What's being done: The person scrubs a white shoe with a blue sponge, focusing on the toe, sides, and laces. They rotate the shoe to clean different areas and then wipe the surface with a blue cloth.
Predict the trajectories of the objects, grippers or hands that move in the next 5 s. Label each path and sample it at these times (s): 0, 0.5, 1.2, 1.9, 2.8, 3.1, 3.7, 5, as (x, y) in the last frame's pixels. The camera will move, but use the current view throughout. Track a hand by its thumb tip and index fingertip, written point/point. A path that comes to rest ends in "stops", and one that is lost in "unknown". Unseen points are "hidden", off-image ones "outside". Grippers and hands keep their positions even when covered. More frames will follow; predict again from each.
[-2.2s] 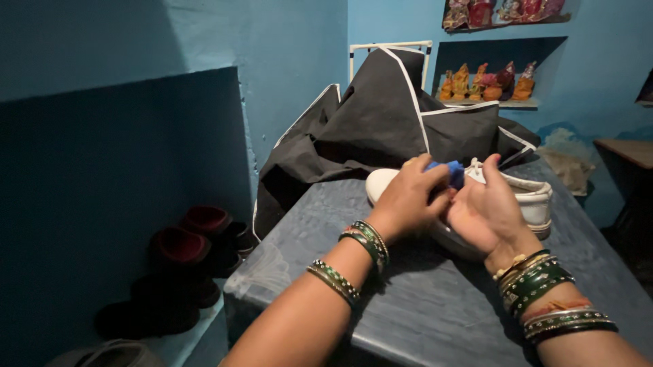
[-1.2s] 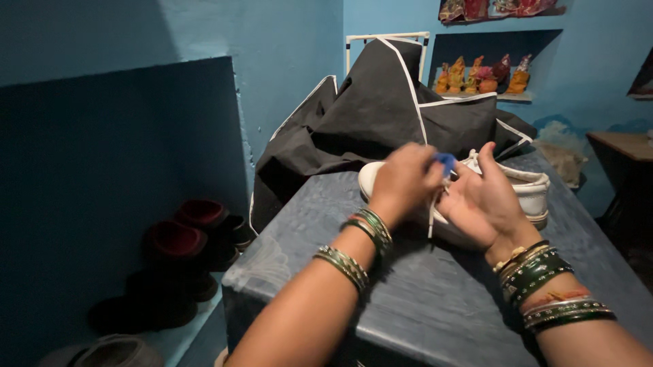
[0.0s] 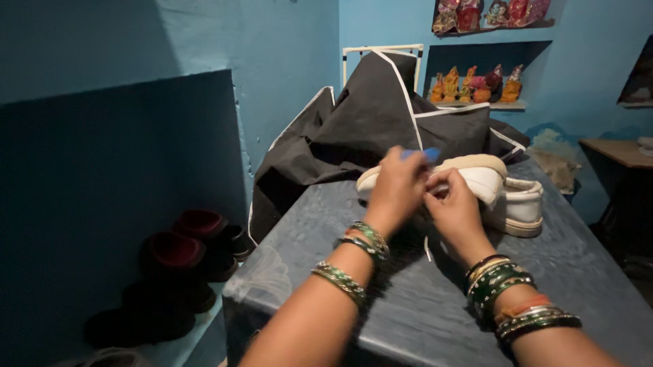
white lace-up shoe: (441, 178) (444, 196) (425, 193) (440, 195) (432, 195) (428, 191) stops
blue cloth: (420, 157) (429, 164) (372, 157) (415, 176) (419, 166) (376, 155) (386, 158) (372, 152)
left hand: (418, 171)/(415, 163) (431, 182)/(430, 166) (379, 160)/(384, 156) (435, 186)/(449, 174) (414, 179)/(425, 169) (375, 161)/(382, 152) (394, 172)/(395, 166) (377, 160)/(378, 153)
right hand: (421, 191)/(428, 179) (454, 163)/(438, 154) (467, 167)/(440, 161) (476, 157)/(439, 159) (481, 159)/(447, 162) (480, 159)/(449, 164) (476, 162)/(444, 164) (470, 162)/(437, 163)

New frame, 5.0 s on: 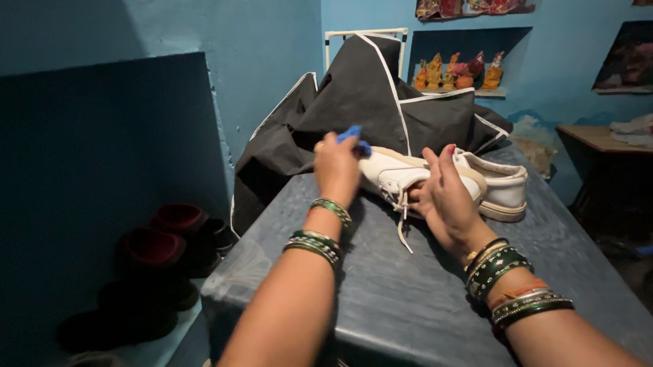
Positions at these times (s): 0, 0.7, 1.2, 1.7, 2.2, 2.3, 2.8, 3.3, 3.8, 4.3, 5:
white lace-up shoe: (412, 179) (416, 180) (418, 182) (410, 180) (413, 184) (410, 184) (409, 181) (408, 180) (397, 185) (407, 187) (433, 202)
blue cloth: (354, 141) (413, 151) (418, 156) (361, 179) (425, 157) (396, 141) (395, 147) (393, 143) (387, 124) (390, 148) (383, 178)
left hand: (360, 149)/(361, 142) (406, 170)/(414, 164) (401, 170)/(411, 163) (415, 171)/(422, 161) (410, 173)/(419, 166) (390, 159)/(400, 152) (391, 162)/(401, 155) (387, 163)/(398, 154) (379, 147)/(397, 133) (391, 164)/(398, 156) (435, 195)/(458, 178)
right hand: (455, 148)/(421, 151) (460, 142)/(420, 146) (457, 143)/(410, 150) (456, 144)/(413, 147) (465, 142)/(409, 142) (460, 147)/(422, 150) (461, 146)/(420, 150) (465, 144)/(423, 148) (483, 138)/(421, 139) (410, 161)/(417, 143) (458, 173)/(452, 177)

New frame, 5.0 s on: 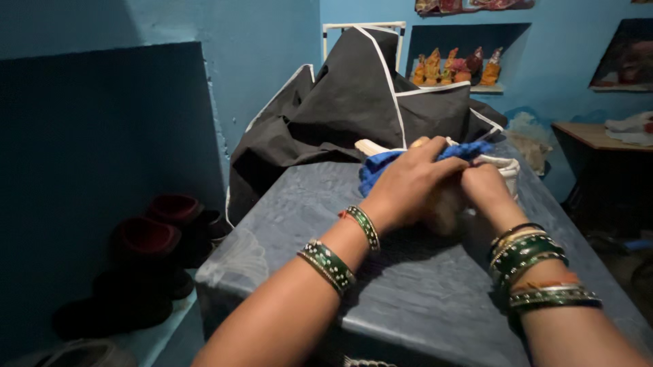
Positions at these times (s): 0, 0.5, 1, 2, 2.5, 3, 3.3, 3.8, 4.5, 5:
white lace-up shoe: (434, 194) (425, 188) (422, 205) (415, 198) (413, 199) (415, 198) (406, 193) stops
blue cloth: (386, 166) (389, 164) (416, 146) (404, 150) (409, 144) (409, 156) (378, 159) (373, 202) (363, 192) (363, 191)
left hand: (438, 184)/(461, 166) (440, 176)/(449, 162) (403, 160)/(409, 150) (395, 159)/(404, 142) (400, 158)/(407, 149) (404, 165)/(402, 155) (377, 160)/(379, 157) (371, 158)/(378, 151) (356, 159)/(361, 156) (357, 161)/(360, 159)
right hand: (460, 165)/(453, 169) (465, 146)/(465, 137) (455, 141)/(440, 185) (419, 163)/(428, 181) stops

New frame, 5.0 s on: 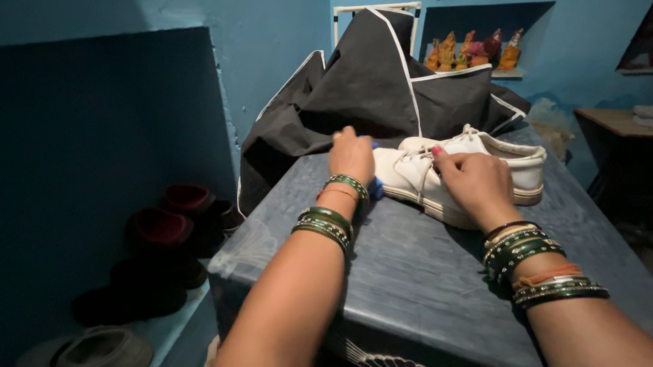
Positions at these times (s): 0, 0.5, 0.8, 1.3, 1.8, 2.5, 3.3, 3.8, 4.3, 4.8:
white lace-up shoe: (418, 183) (417, 181) (431, 185) (431, 187) stops
blue cloth: (374, 181) (369, 184) (374, 177) (410, 141) (411, 141) (397, 191) (380, 151) (385, 179) (410, 153) hidden
left hand: (368, 151)/(371, 149) (361, 153)/(367, 144) (369, 156)/(374, 144) (405, 160)/(419, 145) (412, 162)/(417, 149) (417, 155)/(420, 152) (386, 149)/(393, 143) (395, 150)/(403, 142) (407, 151)/(409, 151) (422, 150)/(426, 150)
right hand: (435, 153)/(445, 167) (426, 165)/(452, 167) (436, 143)/(430, 159) (455, 121)/(421, 145) (464, 121)/(419, 150) (475, 124)/(430, 153) stops

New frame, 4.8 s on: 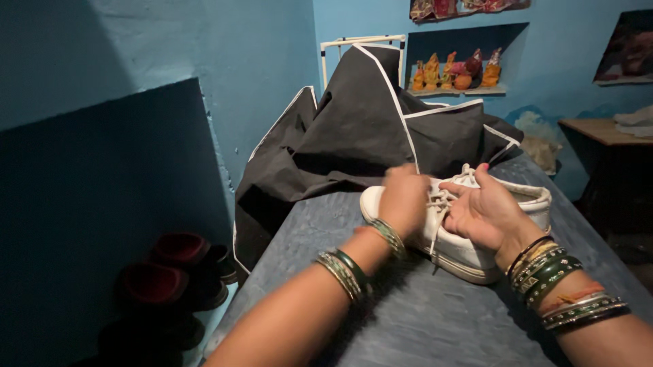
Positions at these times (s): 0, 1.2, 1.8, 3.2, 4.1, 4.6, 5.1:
blue cloth: hidden (417, 189) (386, 186) (379, 191) (429, 180) (422, 183) (417, 184)
left hand: (424, 188)/(429, 187) (415, 188)/(419, 184) (387, 183)/(389, 181) (381, 182)/(385, 180) (429, 187)/(435, 177) (419, 191)/(423, 186) (410, 187)/(415, 181)

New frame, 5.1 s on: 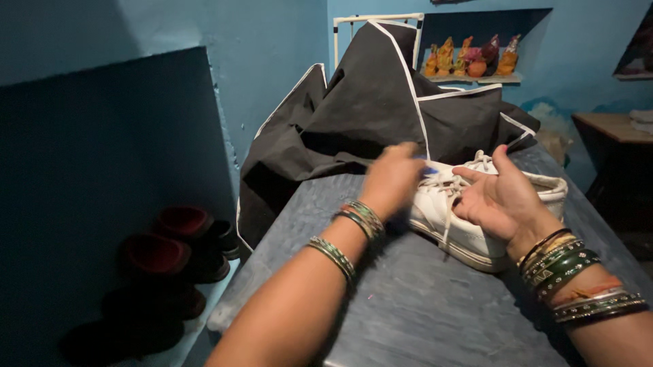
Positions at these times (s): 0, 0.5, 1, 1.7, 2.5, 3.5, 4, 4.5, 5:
blue cloth: (425, 171) (408, 178) (407, 219) (388, 215) (386, 210) (389, 195) (386, 192) (388, 214) (387, 209)
left hand: (419, 174)/(423, 168) (412, 172)/(418, 165) (424, 176)/(425, 171) (405, 175)/(406, 172) (396, 171)/(397, 168) (395, 170)/(395, 167) (392, 175)/(390, 167) (401, 174)/(400, 171) (400, 172)/(406, 165)

